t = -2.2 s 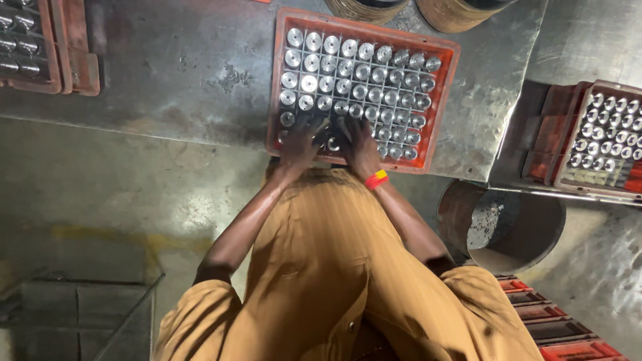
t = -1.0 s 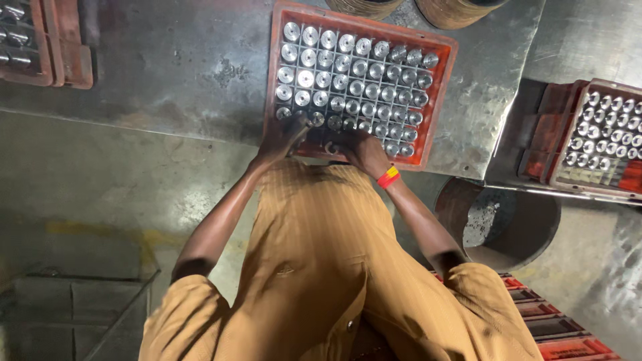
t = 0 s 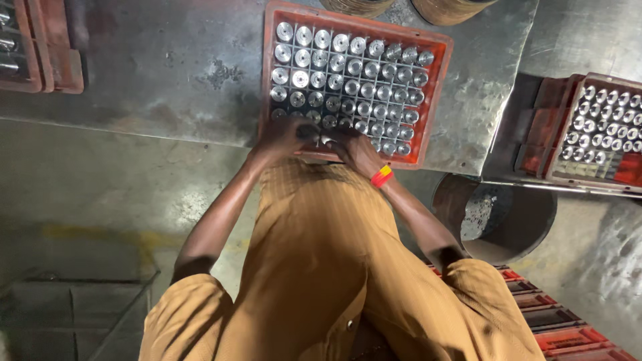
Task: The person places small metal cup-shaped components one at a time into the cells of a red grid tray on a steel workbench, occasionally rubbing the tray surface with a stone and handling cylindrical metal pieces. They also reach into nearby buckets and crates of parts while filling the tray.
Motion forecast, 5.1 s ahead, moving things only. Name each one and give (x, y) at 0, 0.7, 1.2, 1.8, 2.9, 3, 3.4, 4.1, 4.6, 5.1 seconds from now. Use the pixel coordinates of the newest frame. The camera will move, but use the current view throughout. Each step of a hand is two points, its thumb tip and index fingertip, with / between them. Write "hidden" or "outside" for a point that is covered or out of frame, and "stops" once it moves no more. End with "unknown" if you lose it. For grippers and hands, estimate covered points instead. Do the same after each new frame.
pair of steel cylinders: hidden (340, 56) (342, 74) (335, 79) hidden hidden hidden hidden hidden hidden
pair of steel cylinders: hidden (374, 65) (368, 79) (365, 85) hidden hidden hidden hidden hidden hidden
pair of steel cylinders: hidden hidden hidden hidden (363, 106) (363, 105) (382, 115) hidden hidden hidden
pair of steel cylinders: hidden hidden hidden hidden hidden hidden hidden (360, 126) (376, 129) hidden
left hand: (314, 142)/(317, 131) (352, 65)/(351, 46) (346, 77)/(343, 62) (353, 81)/(339, 66) (337, 105)/(338, 90) (342, 105)/(339, 92) (341, 112)/(339, 97) (329, 129)/(337, 114) (339, 128)/(336, 114) (329, 142)/(339, 135)
right hand: (334, 148)/(328, 135) (364, 64)/(370, 55) (365, 80)/(375, 67) (354, 88)/(359, 83) (358, 112)/(356, 102) (366, 114)/(362, 104) (377, 110)/(383, 94) (356, 139)/(352, 128) (364, 135)/(372, 117) (356, 150)/(354, 140)

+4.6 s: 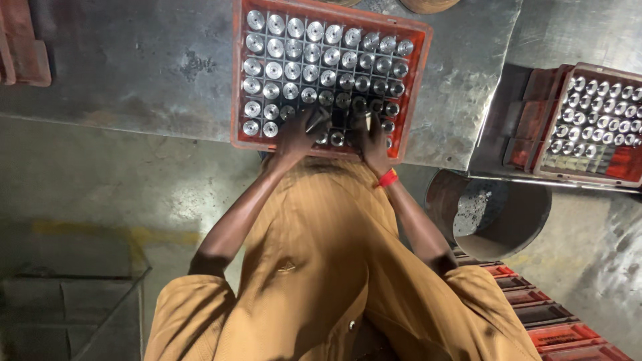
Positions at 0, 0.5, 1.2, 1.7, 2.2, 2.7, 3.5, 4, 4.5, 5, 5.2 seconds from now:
pair of steel cylinders: hidden (319, 134) (314, 121) (319, 117) hidden hidden hidden hidden hidden hidden hidden
pair of steel cylinders: hidden (346, 138) (371, 115) (371, 123) hidden hidden hidden hidden hidden hidden hidden
pair of steel cylinders: hidden hidden hidden hidden (354, 53) (348, 64) (349, 77) (347, 81) hidden hidden hidden
pair of steel cylinders: hidden hidden hidden hidden (384, 63) (386, 73) (410, 84) (381, 88) hidden hidden hidden
pair of steel cylinders: hidden hidden hidden hidden hidden hidden hidden hidden (341, 97) (347, 107) (338, 115)
pair of steel cylinders: hidden hidden hidden hidden hidden hidden hidden hidden (379, 106) (373, 114) (378, 121)
left hand: (325, 121)/(321, 108) (316, 136)/(326, 129) (321, 128)/(319, 120) (333, 117)/(332, 106) (373, 57)/(357, 45) (351, 72)/(353, 51) (346, 61)/(338, 50) (337, 100)/(354, 79) (349, 98)/(341, 90) (351, 114)/(356, 98) (342, 120)/(349, 107)
right hand: (351, 129)/(358, 111) (343, 144)/(342, 135) (368, 122)/(371, 103) (362, 120)/(359, 109) (378, 65)/(383, 58) (380, 77)/(390, 62) (420, 79)/(410, 73) (379, 98)/(379, 87) (386, 108)/(388, 99) (366, 124)/(370, 108) (370, 127)/(372, 114)

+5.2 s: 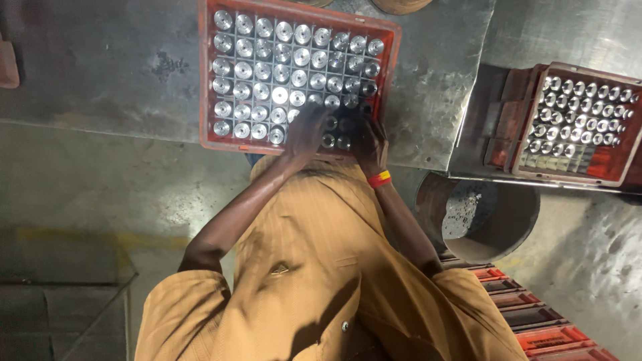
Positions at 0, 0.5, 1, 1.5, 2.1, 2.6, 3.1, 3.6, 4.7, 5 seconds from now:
pair of steel cylinders: (319, 116) (321, 119) (326, 128) hidden hidden hidden hidden hidden hidden hidden
pair of steel cylinders: (358, 122) (373, 128) (349, 132) hidden hidden hidden hidden hidden hidden hidden
steel cylinder: hidden hidden hidden hidden hidden (361, 111) (359, 109) (362, 126) hidden hidden
steel cylinder: hidden hidden hidden hidden hidden (362, 134) (388, 148) (369, 144) hidden hidden
steel cylinder: hidden hidden hidden hidden hidden hidden hidden hidden (387, 116) (372, 123)
left hand: (323, 121)/(330, 108) (320, 110)/(322, 104) (328, 130)/(331, 118) (320, 138)/(332, 133) (328, 145)/(331, 131) (354, 123)/(369, 115) (363, 107)/(365, 104) (364, 127)/(371, 119) (373, 73)/(366, 63) (367, 86)/(366, 75)
right hand: (351, 128)/(352, 115) (380, 124)/(382, 113) (351, 141)/(350, 124) (348, 146)/(346, 136) (351, 153)/(350, 134) (363, 147)/(359, 139) (392, 142)/(392, 130) (363, 156)/(362, 142) (401, 109)/(414, 90) (357, 125)/(372, 106)

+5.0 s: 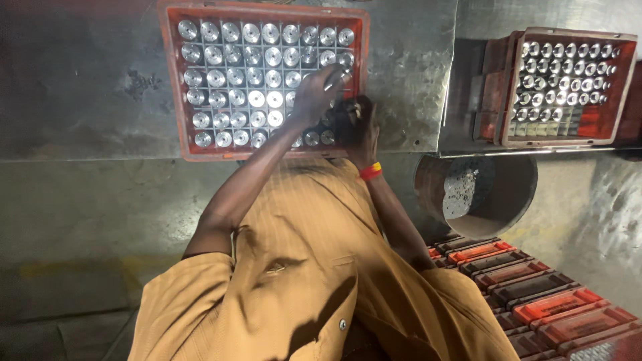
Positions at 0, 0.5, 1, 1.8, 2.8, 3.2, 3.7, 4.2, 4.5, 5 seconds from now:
steel cylinder: hidden (354, 75) (386, 60) (357, 83) hidden hidden hidden hidden hidden hidden
left hand: (344, 76)/(342, 65) (312, 72)/(315, 64) (213, 98)/(212, 91) (207, 104)/(192, 93) (217, 89)/(208, 90) (203, 96)/(193, 92) (206, 102)/(195, 104) (204, 100)/(195, 105) (206, 95)/(196, 96) (208, 79)/(199, 84)
right hand: (340, 117)/(352, 95) (351, 75)/(356, 63) (400, 52)/(392, 46) (359, 85)/(363, 60) outside outside outside outside outside outside

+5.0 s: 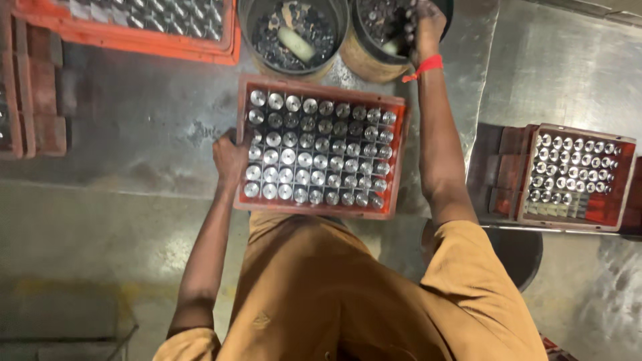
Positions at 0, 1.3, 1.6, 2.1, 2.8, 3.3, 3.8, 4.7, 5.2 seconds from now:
handful of small dark caps: (416, 20) (251, 198) (234, 202) (273, 189) (253, 199) (247, 203) (257, 202) (276, 187) (271, 191)
left hand: (251, 131)/(241, 133) (238, 183)/(249, 179) (220, 191)/(229, 188) (260, 179)/(270, 172) (238, 188)/(249, 185) (230, 193)/(237, 190) (247, 186)/(253, 182) (278, 181)/(271, 171) (262, 181)/(273, 182)
right hand: outside (275, 172)/(273, 162) (256, 179)/(257, 173) (275, 185)/(273, 174) (292, 177)/(287, 171) (268, 175)/(258, 166) (284, 172)/(274, 160) (288, 182)/(284, 176) (307, 174)/(296, 167)

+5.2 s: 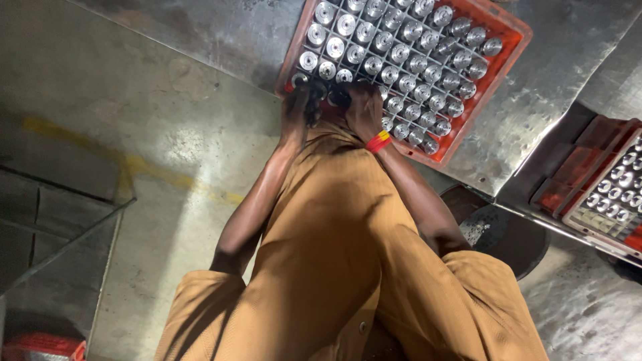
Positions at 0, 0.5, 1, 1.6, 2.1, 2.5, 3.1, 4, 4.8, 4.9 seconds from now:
handful of small dark caps: (312, 102) (328, 107) (328, 110) (337, 113) (355, 122) (348, 120) (359, 121) (352, 118) (360, 116) (361, 117)
left hand: (306, 87)/(317, 93) (327, 92)/(332, 92) (331, 91)/(337, 96) (332, 91)/(341, 96) (361, 111)/(368, 104) (351, 100)/(357, 107) (373, 109)/(375, 115) (361, 100)/(370, 105) (366, 94)/(370, 104) (369, 94)/(370, 104)
right hand: (354, 98)/(345, 86) (356, 108)/(359, 98) (359, 108)/(361, 100) (370, 126)/(372, 116) (372, 118)/(370, 112) (382, 134)/(383, 126) (393, 129)/(402, 122) (394, 139)/(396, 133) (409, 148)/(414, 142) (408, 146)/(414, 141)

